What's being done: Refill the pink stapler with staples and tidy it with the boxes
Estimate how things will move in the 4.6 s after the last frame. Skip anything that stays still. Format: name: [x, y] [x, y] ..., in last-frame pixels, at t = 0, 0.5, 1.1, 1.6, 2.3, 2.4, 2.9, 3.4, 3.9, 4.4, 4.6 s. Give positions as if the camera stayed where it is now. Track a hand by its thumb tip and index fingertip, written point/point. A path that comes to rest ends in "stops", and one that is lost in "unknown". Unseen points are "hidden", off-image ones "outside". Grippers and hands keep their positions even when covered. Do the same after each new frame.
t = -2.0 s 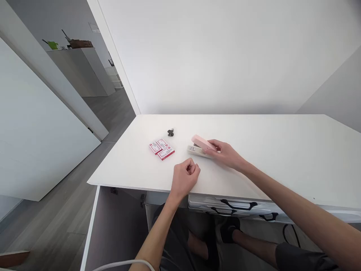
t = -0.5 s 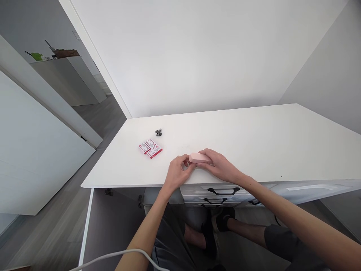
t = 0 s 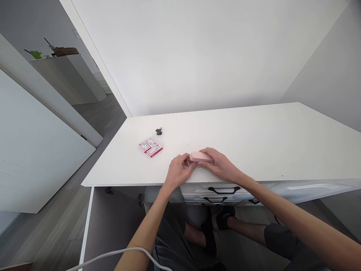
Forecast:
pink stapler: [200, 157] [203, 157] [204, 156] [208, 157] [216, 159] [216, 159] [219, 150] stops
red and white staple box: [154, 151] [154, 151] [154, 151] [154, 151] [154, 151] [154, 151] [154, 151] [155, 150] [178, 156] [201, 163] [201, 164]
left hand: [197, 162]/[195, 164] [199, 162]/[194, 166] [200, 165]/[199, 163] [202, 166]/[201, 163] [198, 163]/[198, 158] [197, 161]/[197, 155] [190, 156]/[186, 148] [156, 155]/[151, 150] [174, 161]/[170, 152] [197, 169]/[192, 154] [198, 169]/[192, 155]
right hand: [198, 161]/[198, 157] [200, 161]/[199, 156] [201, 159]/[199, 154] [207, 158]/[203, 154] [229, 160]/[227, 153] [230, 159]/[227, 153] [230, 153]/[230, 148] [231, 152]/[233, 143] [252, 153]/[251, 153] [222, 165]/[216, 163] [213, 166]/[211, 162]

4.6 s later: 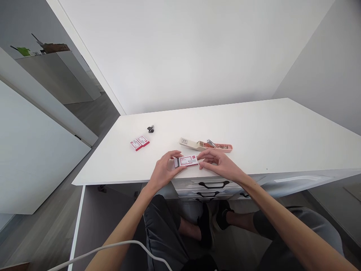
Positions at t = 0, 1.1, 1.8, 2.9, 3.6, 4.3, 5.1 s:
red and white staple box: [188, 161] [193, 154] [192, 163] [148, 151] stops
strip of staples: hidden [182, 166] hidden [182, 168] [188, 154] [203, 149] [222, 138]
left hand: [186, 166]/[181, 153] [182, 162]/[182, 153] [188, 168]/[184, 168] [143, 153]/[142, 159] [178, 159]/[176, 156] [203, 148]/[201, 152] [186, 154]/[185, 140]
right hand: [199, 163]/[198, 159] [202, 153]/[204, 148] [199, 161]/[197, 157] [187, 168]/[187, 164] [188, 153]/[187, 157] [203, 151]/[201, 150] [223, 137]/[221, 139]

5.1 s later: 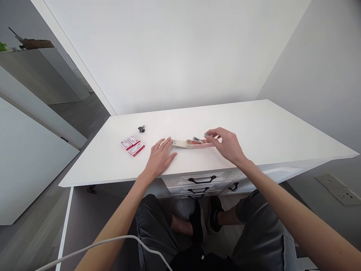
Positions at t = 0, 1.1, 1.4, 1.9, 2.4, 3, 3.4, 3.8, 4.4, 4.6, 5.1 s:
pink stapler: [196, 144] [193, 143] [196, 143] [193, 143] [187, 142] [179, 145] [179, 146] [169, 143] [148, 136] [144, 138] [143, 138]
strip of staples: [206, 136] [194, 139] hidden hidden hidden hidden hidden hidden hidden hidden hidden
left hand: [175, 153]/[174, 140] [173, 154]/[175, 144] [173, 155]/[175, 145] [173, 155]/[175, 145] [173, 155]/[174, 145] [173, 156]/[172, 146] [172, 156]/[171, 146] [158, 155]/[156, 143] [133, 153]/[120, 142] [123, 148]/[116, 144] [116, 151]/[112, 148]
right hand: [207, 136]/[206, 137] [194, 140]/[195, 142] [204, 142]/[207, 135] [199, 137]/[202, 134] [183, 136]/[185, 134] [173, 145]/[176, 143] [180, 149]/[180, 142] [171, 148]/[175, 146] [150, 142]/[154, 140] [146, 146]/[149, 139] [154, 151]/[153, 139]

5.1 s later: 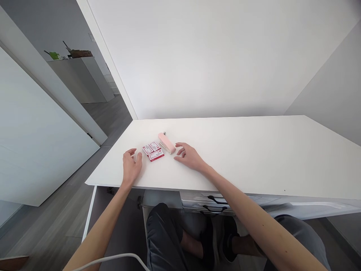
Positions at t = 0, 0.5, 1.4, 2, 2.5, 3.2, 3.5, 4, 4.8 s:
pink stapler: [166, 143] [166, 143] [166, 143] [204, 152] [210, 158] stops
red and white staple box: [156, 155] [156, 155] [156, 155] [156, 155] [161, 156] [196, 165] [206, 170] [209, 161] [218, 169]
left hand: [140, 153]/[136, 150] [139, 162]/[139, 165] [142, 161]/[141, 165] [147, 160]/[149, 161] [163, 168]/[163, 156] [194, 170]/[196, 159] [207, 179]/[207, 163] [204, 168]/[204, 156] [160, 149]/[151, 140]
right hand: [176, 158]/[176, 146] [205, 157]/[201, 154] [181, 154]/[185, 149] [206, 159]/[212, 162] [210, 166]/[219, 170] [228, 157]/[231, 168] [223, 163]/[225, 168] [221, 169]/[216, 168] [224, 164]/[222, 167]

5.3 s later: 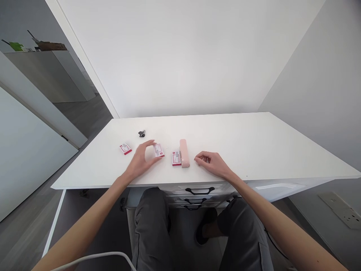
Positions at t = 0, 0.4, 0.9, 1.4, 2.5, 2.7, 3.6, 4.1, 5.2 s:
red and white staple box: [159, 151] [176, 155] [177, 156] [177, 156] [177, 161] stops
red and white staple box: [125, 148] [125, 148] [125, 148] [125, 148] [171, 152] [176, 154] stops
black binder clips: [142, 134] [142, 134] [142, 134] [142, 134] [142, 134] [142, 134] [143, 133] [157, 137] [177, 146]
left hand: [160, 156]/[155, 143] [180, 164]/[176, 142] [175, 165]/[170, 143] [177, 165]/[171, 144] [172, 160]/[167, 139] [178, 162]/[174, 140] [143, 144]/[145, 131] [152, 147]/[158, 130] [150, 146]/[149, 139]
right hand: [196, 159]/[195, 162] [196, 158]/[196, 161] [193, 163]/[192, 162] [192, 165]/[191, 163] [194, 163]/[193, 162] [194, 162]/[194, 162] [195, 161]/[195, 162] [196, 160]/[195, 162] [198, 157]/[196, 159]

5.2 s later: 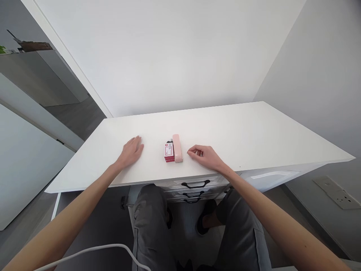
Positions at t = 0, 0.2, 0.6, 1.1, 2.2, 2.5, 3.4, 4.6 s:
pink stapler: [177, 148] [177, 148] [177, 148] [177, 148] [183, 151] [190, 150] [236, 136] [251, 135]
red and white staple box: [170, 160] [170, 160] [170, 160] [170, 160] [175, 163] [182, 163] [230, 147] [243, 145]
red and white staple box: [170, 158] [170, 158] [170, 158] [170, 158] [174, 160] [181, 160] [229, 144] [243, 142]
red and white staple box: [169, 150] [169, 150] [169, 150] [169, 150] [175, 153] [182, 152] [229, 138] [244, 137]
black binder clips: [170, 142] [170, 142] [170, 142] [170, 142] [175, 143] [180, 143] [219, 133] [233, 131]
left hand: [142, 145]/[141, 138] [132, 146]/[133, 141] [131, 149]/[132, 142] [130, 149]/[132, 143] [130, 149]/[133, 142] stops
right hand: [190, 152]/[189, 154] [196, 142]/[193, 146] [138, 168]/[137, 155] [144, 150]/[153, 140] [154, 145]/[165, 136] [160, 145]/[169, 136] [200, 136]/[205, 127] [213, 133]/[218, 126]

